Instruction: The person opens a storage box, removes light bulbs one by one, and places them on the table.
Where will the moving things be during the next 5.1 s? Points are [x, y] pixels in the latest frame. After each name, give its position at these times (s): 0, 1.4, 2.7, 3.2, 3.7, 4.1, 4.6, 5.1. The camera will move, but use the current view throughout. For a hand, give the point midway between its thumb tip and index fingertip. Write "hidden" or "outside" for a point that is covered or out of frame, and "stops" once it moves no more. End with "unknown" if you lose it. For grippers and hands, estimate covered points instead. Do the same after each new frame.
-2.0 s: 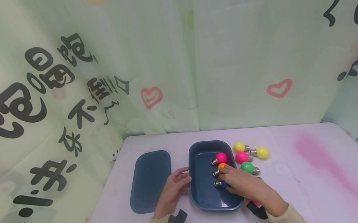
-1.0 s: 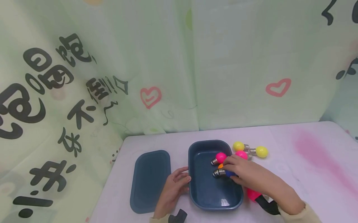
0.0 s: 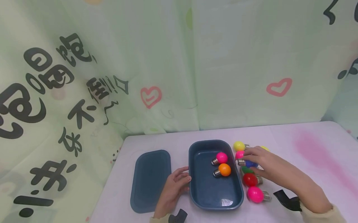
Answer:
blue light bulb: [248, 164] [265, 163] stops
right hand: [249, 167] [265, 166] [263, 165] [250, 162] [237, 163] [231, 166] [226, 168] [224, 171]

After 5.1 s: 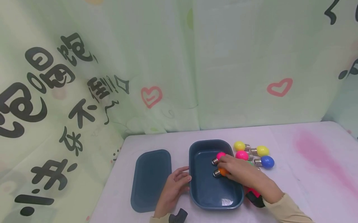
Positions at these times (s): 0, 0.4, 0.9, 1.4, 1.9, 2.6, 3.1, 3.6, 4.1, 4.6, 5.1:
orange light bulb: [222, 172] [222, 173] [225, 169] [229, 165] [241, 163] [261, 165] [268, 170] [271, 173] [271, 174] stops
right hand: [224, 170] [224, 171] [228, 170] [232, 167] [243, 165] [261, 168] [269, 174] [272, 176] [272, 177] [270, 175] [254, 165]

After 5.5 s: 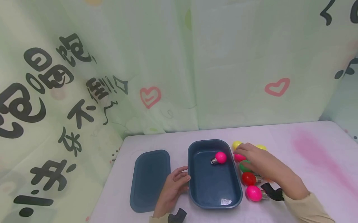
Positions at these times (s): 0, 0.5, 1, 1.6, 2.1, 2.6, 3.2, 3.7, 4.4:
pink light bulb: [219, 159] [219, 159] [219, 159] [219, 162] [219, 162] [223, 159] [235, 158] [251, 163] [270, 175]
right hand: [241, 161] [229, 158] [222, 159] [222, 161] [221, 162] [226, 160] [238, 161] [253, 165] [270, 179]

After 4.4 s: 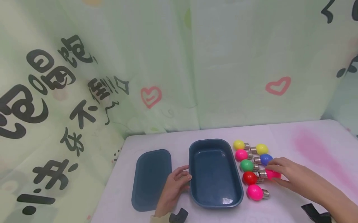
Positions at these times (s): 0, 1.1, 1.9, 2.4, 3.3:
pink light bulb: [271, 174] [275, 185] stops
left hand: [195, 169] [195, 169] [195, 169] [195, 169] [191, 160]
right hand: [271, 179] [276, 189] [275, 188] [274, 186] [255, 170]

